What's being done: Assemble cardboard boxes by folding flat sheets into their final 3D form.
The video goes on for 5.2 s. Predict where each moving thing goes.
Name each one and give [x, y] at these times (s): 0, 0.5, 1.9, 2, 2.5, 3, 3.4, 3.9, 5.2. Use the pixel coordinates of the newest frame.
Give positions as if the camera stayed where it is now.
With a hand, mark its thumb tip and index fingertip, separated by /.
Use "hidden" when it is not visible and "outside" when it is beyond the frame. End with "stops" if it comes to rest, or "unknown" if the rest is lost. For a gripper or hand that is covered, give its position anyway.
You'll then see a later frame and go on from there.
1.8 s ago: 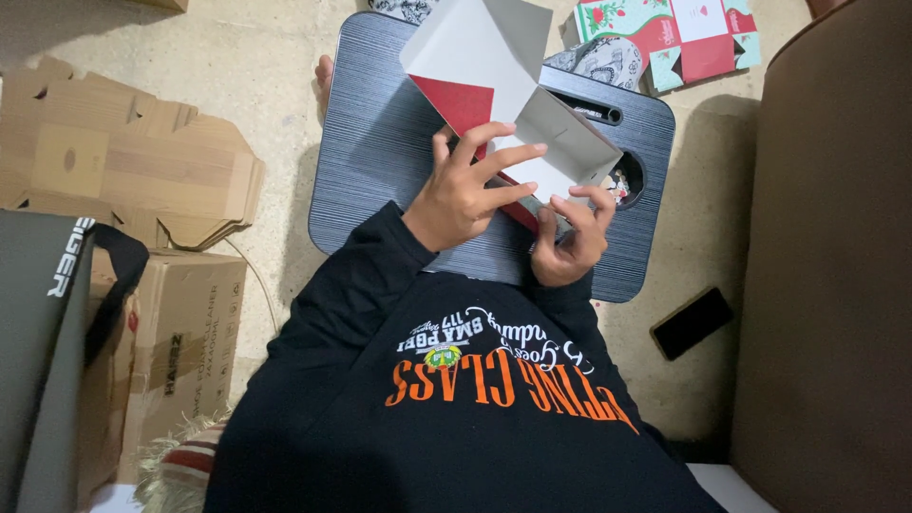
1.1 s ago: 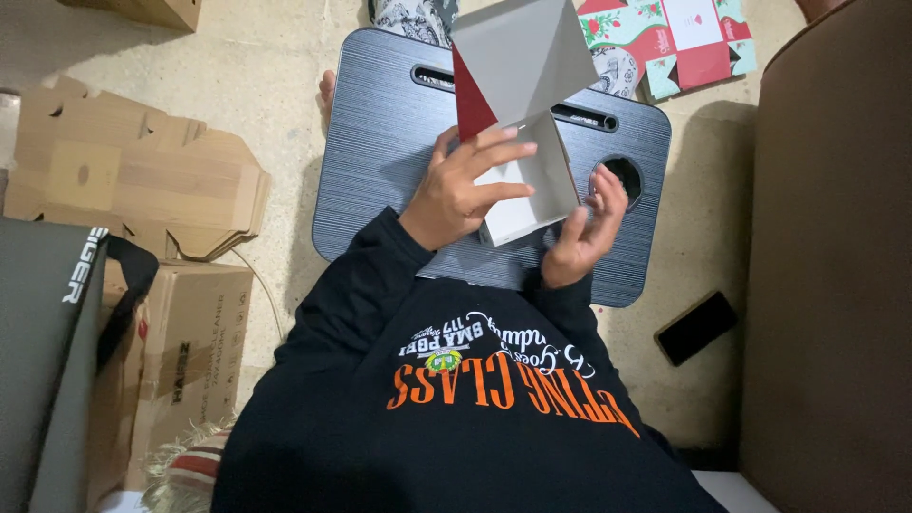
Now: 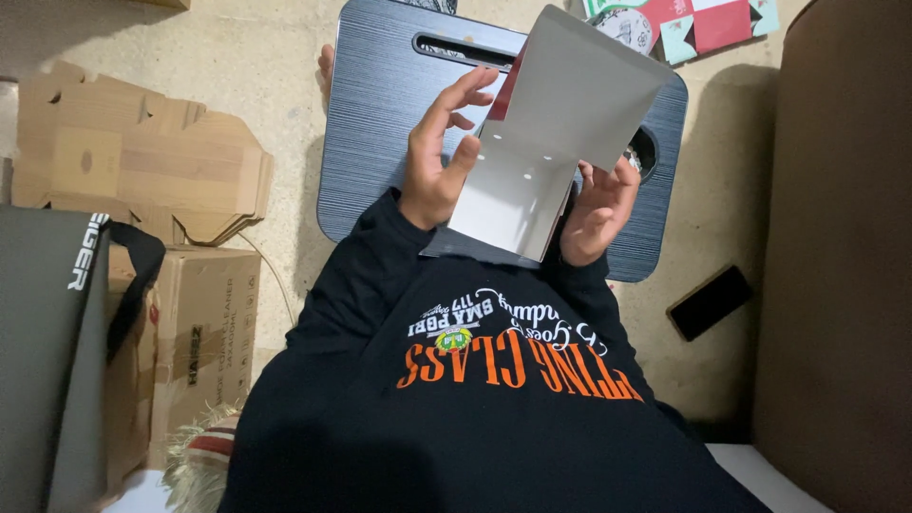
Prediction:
red and mint floral cardboard box: [544, 150] [547, 157] [544, 188] [546, 179] [540, 186] [537, 156] [543, 156] [549, 142] [546, 126]
left hand: [481, 143]/[480, 71] [497, 149]/[492, 86] [525, 185]/[535, 180] [528, 205]/[538, 204] [514, 190]/[518, 192] [476, 136]/[476, 117] [487, 134]/[484, 108] [495, 144]/[496, 104] [490, 134]/[474, 136]
right hand: [605, 213]/[615, 154] [596, 211]/[604, 179] [570, 216]/[599, 194] [563, 213]/[578, 197] [557, 203]/[572, 185] [585, 168]/[617, 136] [605, 186]/[619, 150] [599, 159]/[610, 152] [592, 145]/[591, 147]

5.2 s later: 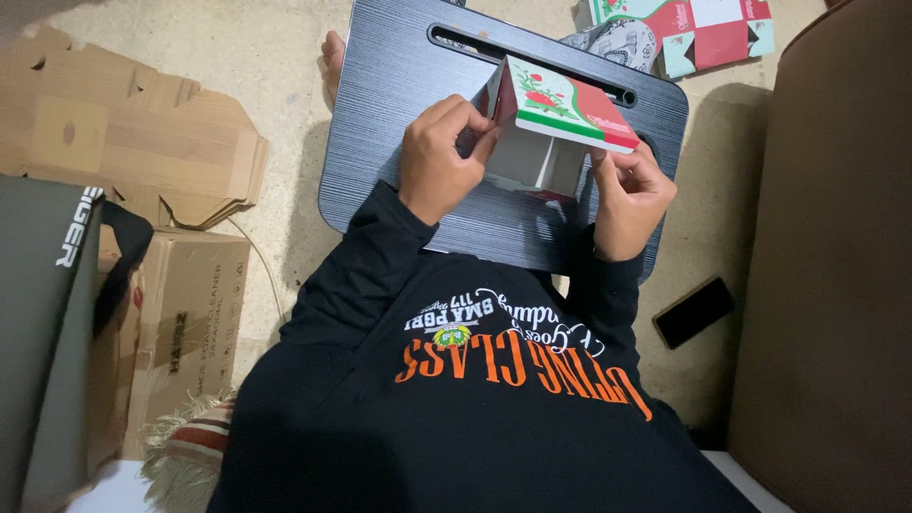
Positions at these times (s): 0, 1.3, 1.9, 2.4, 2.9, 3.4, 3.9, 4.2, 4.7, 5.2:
red and mint floral cardboard box: [553, 128] [544, 121] [544, 121] [540, 125] [537, 125] [534, 116] [527, 132] [524, 133] [535, 69] outside
left hand: [497, 132]/[481, 133] [484, 126]/[470, 126] [487, 129]/[473, 128] [480, 124]/[465, 128] [489, 163]/[505, 83] [493, 160]/[491, 145] [473, 181]/[469, 168] [469, 140]/[459, 87] [472, 122]/[462, 43] [492, 37]/outside
right hand: [597, 150]/[594, 153] [592, 150]/[598, 146] [587, 160]/[593, 151] [580, 159]/[590, 166] [561, 165]/[601, 111] [561, 179]/[573, 160] [549, 200]/[555, 180] [569, 185]/[586, 143] [558, 151]/[580, 92] outside

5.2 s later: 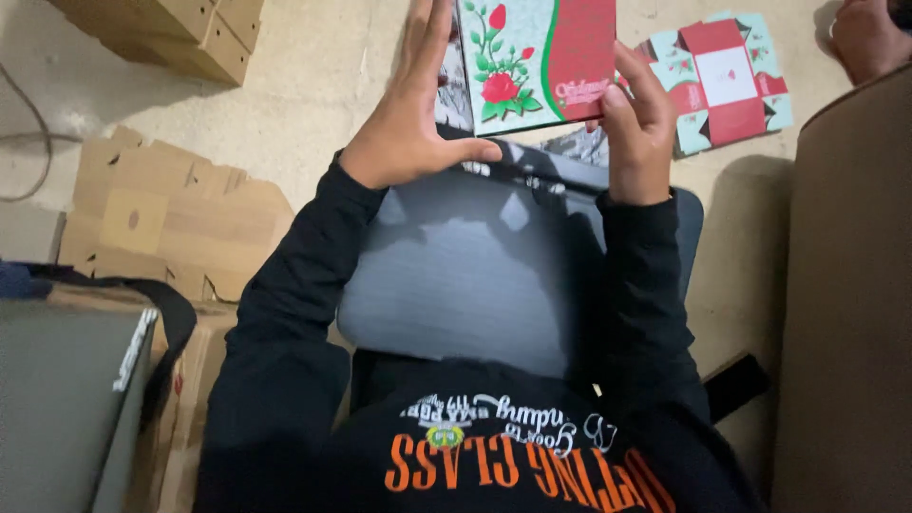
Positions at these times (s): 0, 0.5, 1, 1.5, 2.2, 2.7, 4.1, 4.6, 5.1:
red and mint floral cardboard box: [539, 60] outside outside outside outside outside stops
floral box sheet with grey inside: [707, 80] [707, 80] [707, 80] [707, 80] [707, 80] [707, 80] [707, 77] [697, 95] [704, 45]
left hand: [495, 159]/[442, 2] [457, 37]/outside outside outside outside outside [607, 90]/[649, 82] [594, 133]/[621, 130] [635, 49]/[658, 43]
right hand: [607, 92]/[608, 44] outside [482, 10]/[473, 3] [469, 30]/[464, 24] [467, 30]/[462, 23] [468, 30]/[464, 23] [489, 73]/[488, 79] [481, 132]/[497, 146] [485, 105]/[493, 116]

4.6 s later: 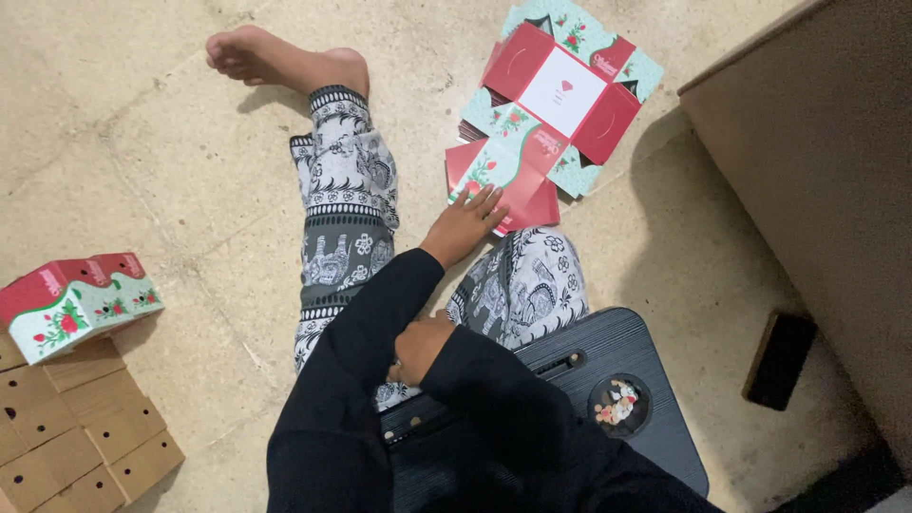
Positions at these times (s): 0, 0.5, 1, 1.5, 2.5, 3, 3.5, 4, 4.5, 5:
floral box sheet with grey inside: [544, 121] [512, 135] [376, 334] [429, 468] [480, 500] outside outside outside outside [438, 502]
dark grey lap desk: [542, 442] [542, 442] [542, 442] [542, 442] [526, 482] outside outside outside [480, 496] [486, 483]
left hand: [482, 228]/[503, 206] [454, 192]/[471, 173] [210, 299]/[234, 248] [188, 456]/[209, 414] [343, 494]/[330, 467] outside outside outside outside outside
right hand: [390, 381]/[413, 357] [373, 377]/[387, 353] [335, 314]/[336, 274] [474, 403]/[417, 341] [647, 391]/[655, 368] [660, 489]/[691, 424] [651, 492]/[678, 420] [629, 430]/[624, 386] [601, 411]/[601, 381] [601, 399]/[589, 373]

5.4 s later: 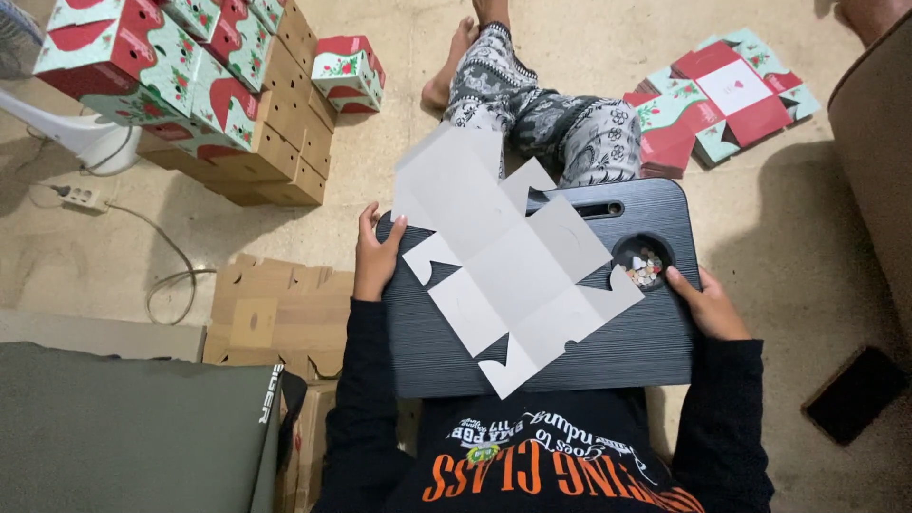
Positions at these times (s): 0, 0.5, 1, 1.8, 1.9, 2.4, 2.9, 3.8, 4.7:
floral box sheet with grey inside: [504, 254] [503, 254] [503, 265] [513, 280] [514, 280] [513, 281] [512, 275] [517, 263] [513, 259]
left hand: [402, 224]/[377, 208] [404, 215]/[393, 207] [412, 212]/[405, 185] [419, 228]/[418, 207] [419, 227]/[419, 207] [428, 229]/[418, 206] [413, 220]/[406, 203] [494, 299]/[473, 248] [488, 291]/[485, 260]
right hand: [671, 274]/[664, 270] [670, 269]/[659, 264] [664, 273]/[657, 268] [665, 273]/[658, 265] [666, 271]/[661, 263] [664, 269]/[660, 260] [665, 268]/[660, 259] [664, 265]/[661, 256] [612, 299]/[618, 256]

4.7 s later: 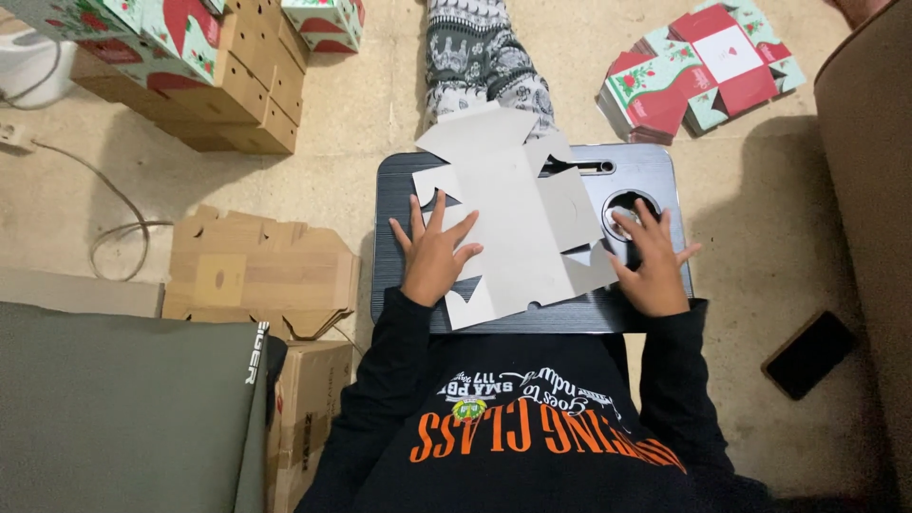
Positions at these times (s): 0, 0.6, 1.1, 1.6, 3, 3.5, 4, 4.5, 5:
floral box sheet with grey inside: [506, 217] [498, 216] [500, 208] [514, 202] [512, 218] [511, 233] [501, 227] [497, 231] [491, 229]
left hand: [480, 249]/[477, 217] [460, 242]/[466, 208] [545, 290]/[518, 224] [538, 296]/[516, 219] [541, 312]/[542, 294] [537, 278]/[525, 284] [526, 320]/[537, 282] [520, 301]/[519, 288] [509, 292]/[520, 247]
right hand: [604, 260]/[613, 216] [538, 265]/[540, 228] [535, 276]/[590, 212] [551, 301]/[592, 215] [614, 242]/[642, 206] [576, 273]/[589, 225] [562, 286]/[573, 233] [565, 275]/[601, 248] [564, 256]/[586, 206]

